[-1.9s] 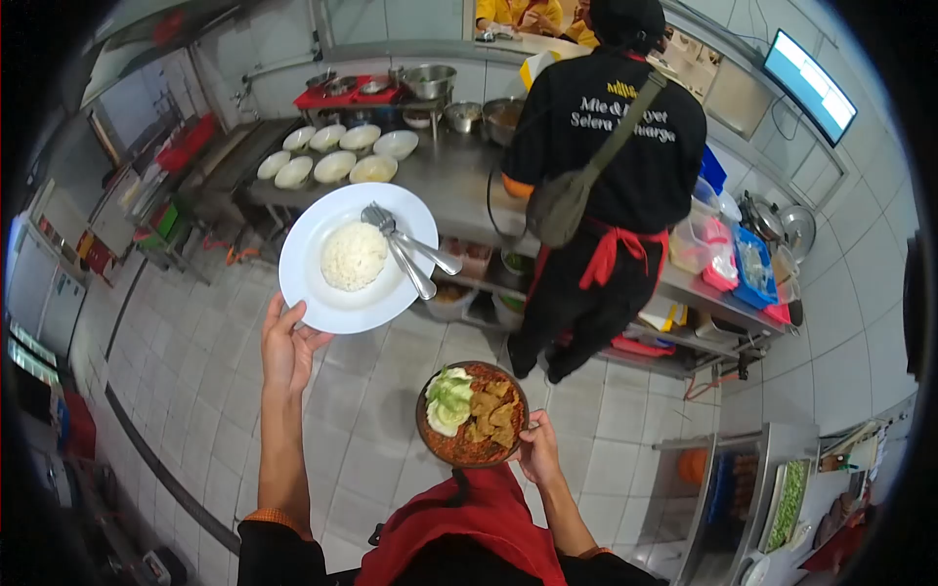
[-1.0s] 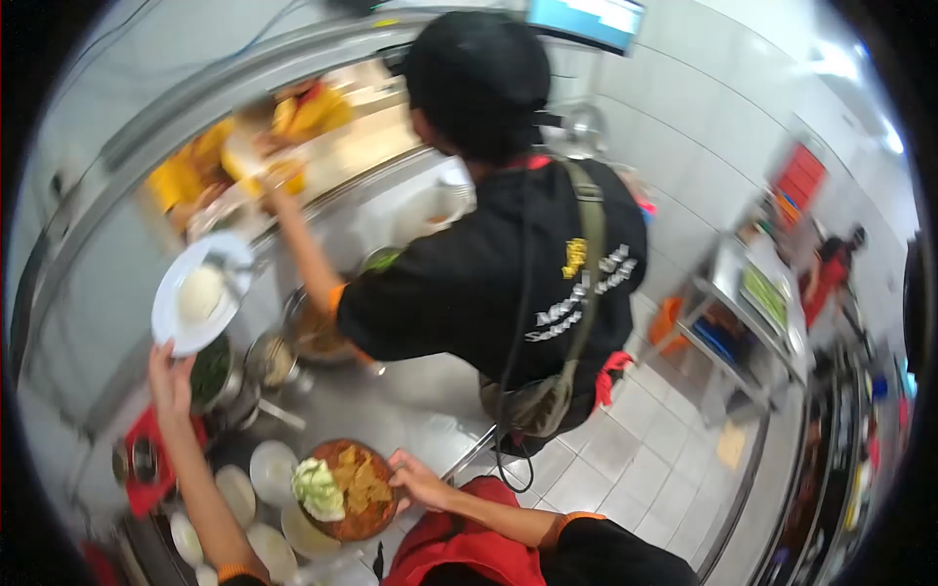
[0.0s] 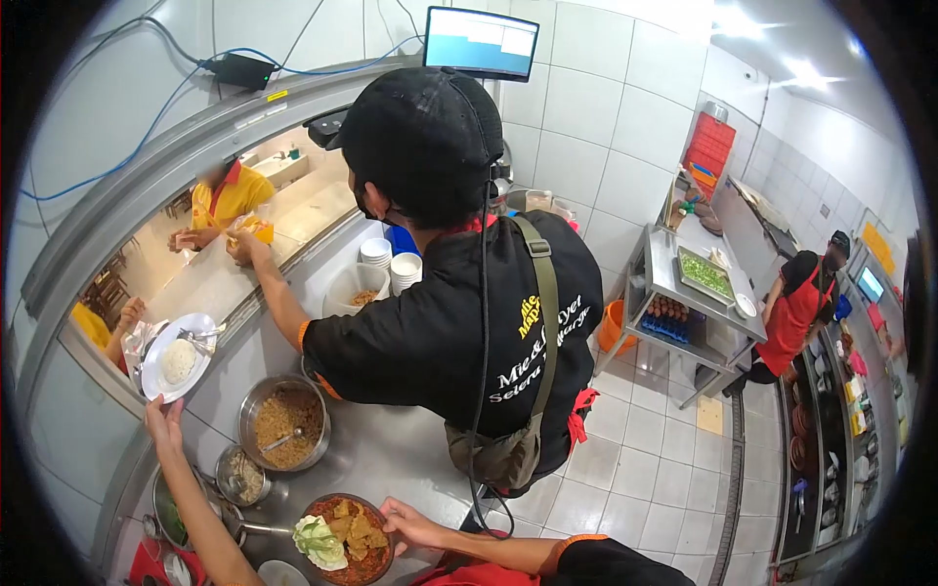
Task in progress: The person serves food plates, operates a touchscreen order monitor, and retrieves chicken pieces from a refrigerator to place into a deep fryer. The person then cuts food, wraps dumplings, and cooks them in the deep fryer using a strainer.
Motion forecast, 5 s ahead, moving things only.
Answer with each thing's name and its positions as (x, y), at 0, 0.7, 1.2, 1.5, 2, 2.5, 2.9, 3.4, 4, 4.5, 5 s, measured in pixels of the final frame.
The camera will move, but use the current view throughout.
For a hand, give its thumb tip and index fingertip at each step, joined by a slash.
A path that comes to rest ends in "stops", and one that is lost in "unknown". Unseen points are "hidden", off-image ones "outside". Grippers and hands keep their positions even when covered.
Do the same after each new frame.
clay plate of fried food with sambal and salad: (344, 541) (271, 400) (242, 283) (230, 281) (217, 286) (216, 285) (216, 285) (216, 285) hidden hidden hidden
left hand: (158, 395)/(158, 390) (152, 387)/(156, 382) (171, 383)/(173, 371) (166, 378)/(165, 379) (169, 370)/(167, 376) (199, 416)/(198, 414) (408, 542)/(393, 510) (617, 545)/(634, 515) (673, 499)/(671, 469) (731, 458)/(732, 459) (723, 473)/(716, 472)
right hand: (384, 521)/(381, 517) (312, 397)/(315, 391) (273, 285)/(275, 286) (253, 279)/(257, 279) (237, 269)/(237, 278) (298, 424)/(288, 428) (506, 551)/(511, 546) (670, 500)/(666, 491) (601, 556)/(598, 566) (669, 524)/(666, 525) (697, 542)/(692, 541)

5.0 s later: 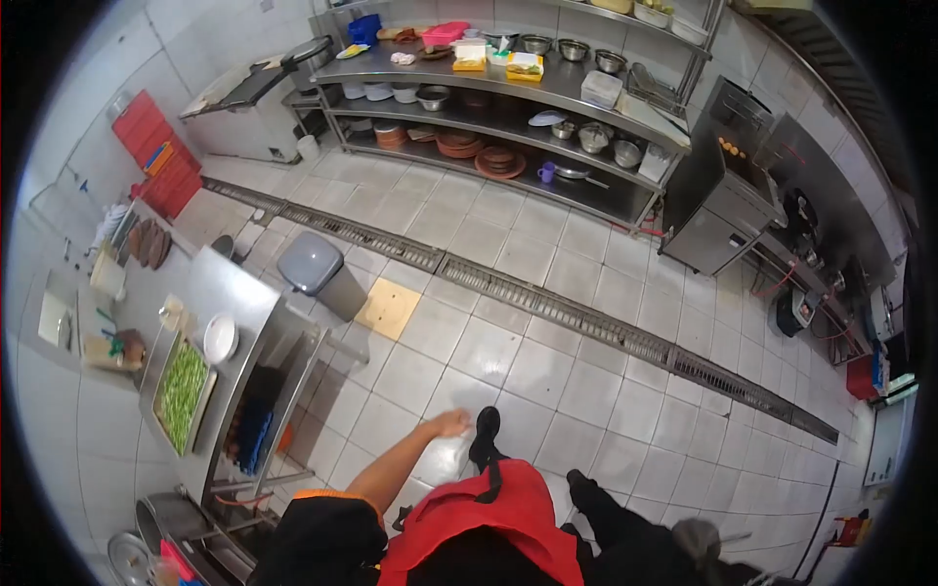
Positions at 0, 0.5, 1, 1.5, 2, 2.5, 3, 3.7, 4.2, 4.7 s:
yellow takeaway box with omelette: (469, 60) (469, 60) (469, 60) (472, 57) (472, 70) (469, 62) (521, 66) stops
left hand: (473, 427)/(468, 418) (404, 344)/(402, 348) (442, 90)/(442, 93) (461, 64)/(455, 63) (465, 66)/(467, 65) (450, 63)/(455, 61) (506, 65)/(510, 65) (506, 60)/(503, 68) (497, 68)/(493, 71) (493, 63)/(487, 70)
right hand: (561, 485)/(556, 489) (549, 321)/(546, 326) (509, 152)/(506, 158) (559, 55)/(556, 68) (537, 68)/(545, 72) (529, 82)/(537, 87) (541, 83)/(541, 87) (538, 74)/(543, 81) (549, 68)/(551, 72) (547, 63)/(554, 74)

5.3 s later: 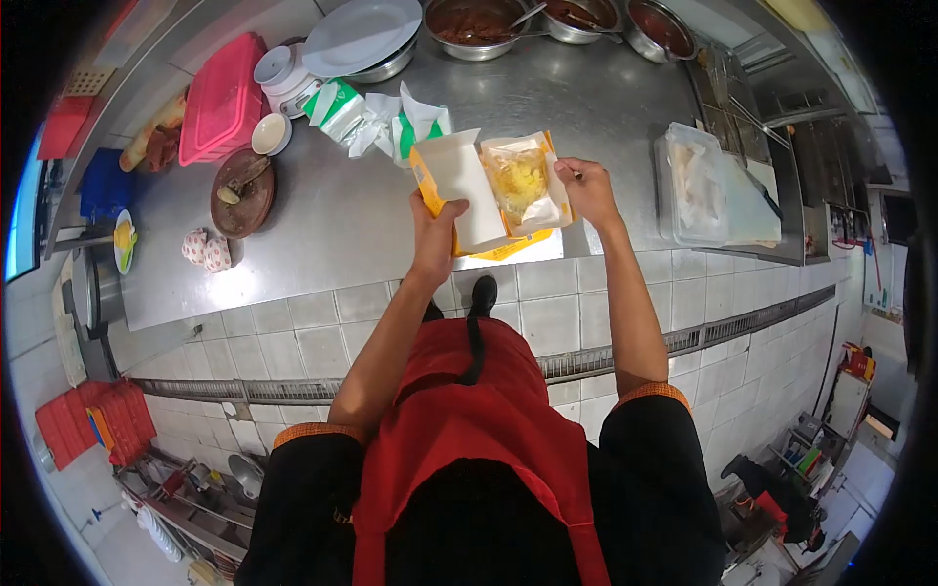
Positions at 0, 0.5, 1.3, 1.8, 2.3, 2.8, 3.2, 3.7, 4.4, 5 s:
yellow takeaway box with omelette: (513, 185) (514, 181) (523, 185) (523, 185) (523, 185) (523, 185) (523, 185) (534, 183) (549, 252) (568, 382)
yellow takeaway box with fried food and salad: (516, 245) (516, 245) (516, 245) (516, 245) (516, 245) (516, 245) (516, 245) (532, 231) (530, 299) (528, 413)
red-and-white paper-wrapped packet: (196, 248) (196, 248) (196, 248) (198, 244) (186, 235) (209, 272) (324, 265) (338, 178) (458, 162) (489, 256)
red-and-white paper-wrapped packet: (217, 255) (217, 255) (217, 255) (216, 256) (200, 262) (203, 252) (336, 245) (352, 155) (479, 155) (511, 258)
left hand: (462, 199)/(439, 186) (465, 230)/(447, 214) (243, 289)/(233, 288) (197, 236)/(205, 251) (195, 230)/(195, 238) (199, 248)/(218, 232) (304, 239)/(346, 226) (317, 146)/(362, 131) (458, 128)/(493, 141) (494, 217)/(527, 243)
right hand: (559, 165)/(557, 164) (557, 164)/(555, 161) (587, 147)/(587, 132) (213, 267)/(239, 244) (202, 270)/(211, 246) (197, 259)/(214, 228) (454, 268)/(480, 255) (530, 236)/(523, 245) (530, 307)/(525, 297) (533, 423)/(525, 409)

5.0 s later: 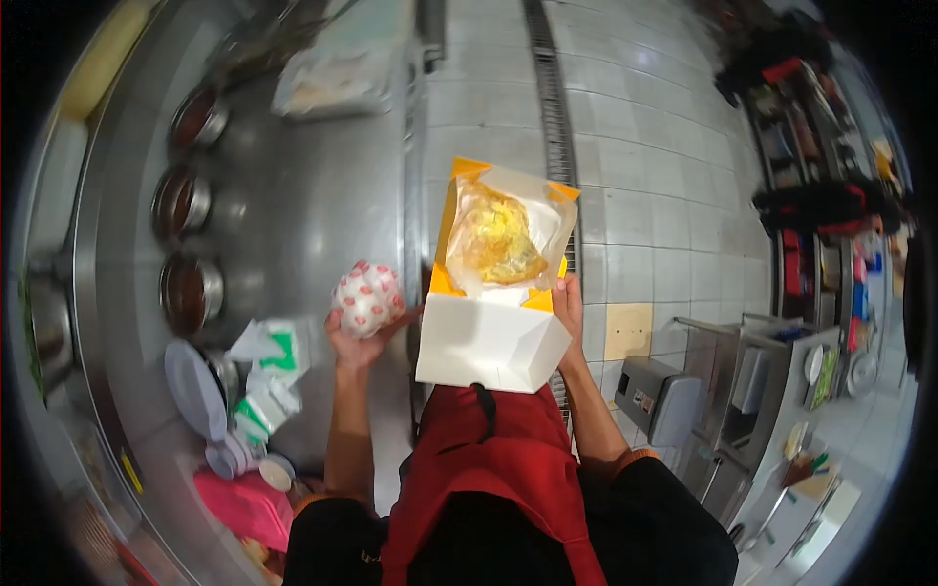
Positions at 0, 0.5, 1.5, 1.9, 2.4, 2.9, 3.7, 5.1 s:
yellow takeaway box with omelette: (501, 245) (765, 284) (840, 178) (849, 158) (855, 152) (866, 170) (885, 187) (878, 188)
yellow takeaway box with fried food and salad: (548, 286) (770, 327) (845, 201) (855, 178) (860, 166) (871, 179) (888, 187) (884, 179)
red-and-white paper-wrapped packet: (365, 316) (628, 234) (804, 131) hidden hidden hidden (870, 151) (876, 164)
red-and-white paper-wrapped packet: (369, 294) (648, 227) (808, 135) (822, 127) (822, 122) (839, 138) (872, 154) (874, 168)
left hand: (328, 310)/(365, 270) (633, 212)/(636, 197) (808, 124)/(801, 131) (823, 122)/(818, 126) (823, 120)/(821, 129) (840, 137)/(839, 145) (874, 151)/(873, 156) (878, 167)/(878, 164)
right hand: (563, 279)/(546, 285) (762, 336)/(751, 331) (843, 208)/(838, 205) (853, 183)/(849, 181) (858, 170)/(855, 167) (869, 184)/(865, 181) (886, 197)/(884, 195) (886, 203)/(883, 203)

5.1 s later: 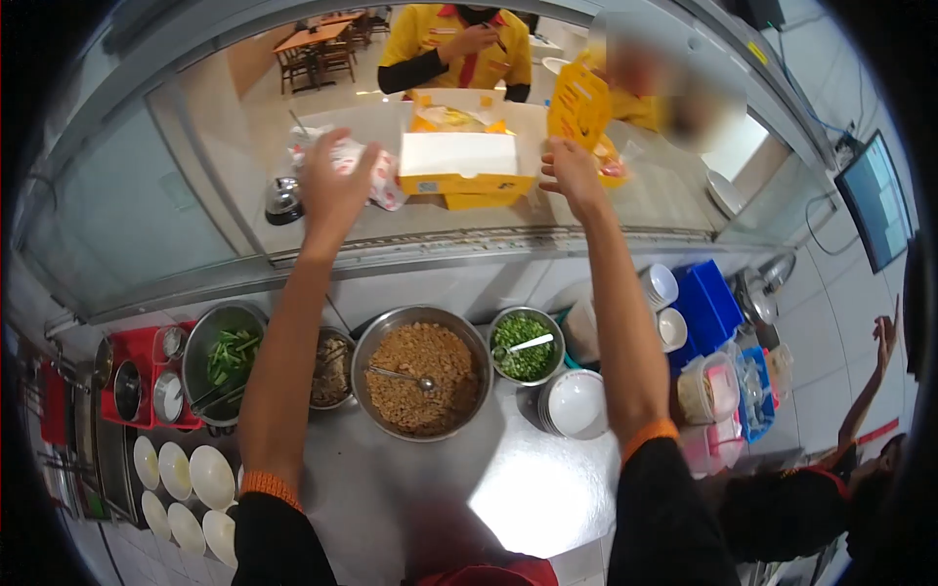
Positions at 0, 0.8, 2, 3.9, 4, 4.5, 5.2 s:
left hand: (374, 148)/(349, 135) (596, 542)/(595, 541) unknown
right hand: (555, 138)/(545, 152) (592, 559)/(587, 552) unknown

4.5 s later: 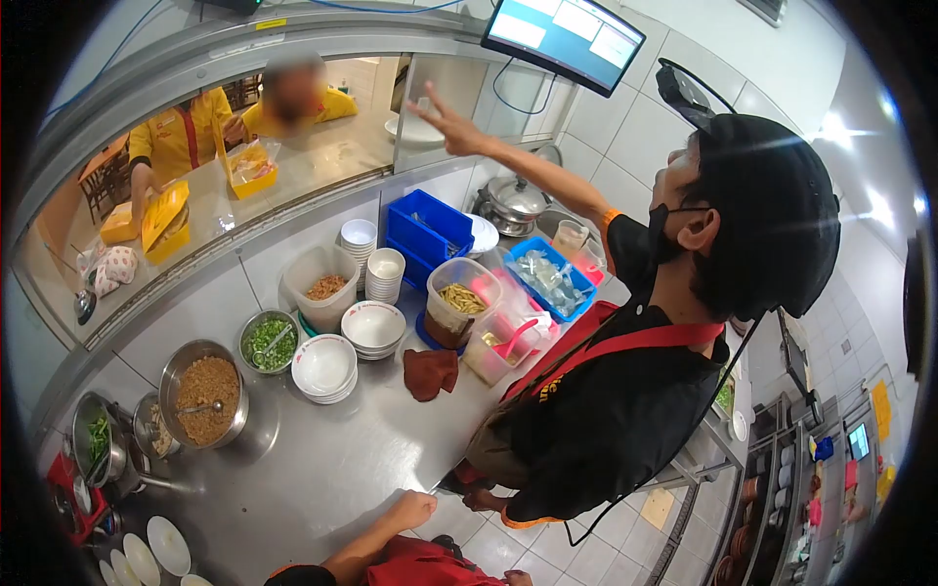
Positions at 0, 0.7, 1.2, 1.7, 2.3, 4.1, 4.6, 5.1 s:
left hand: (429, 508)/(431, 511) (418, 493)/(412, 469) (419, 496)/(411, 474) stops

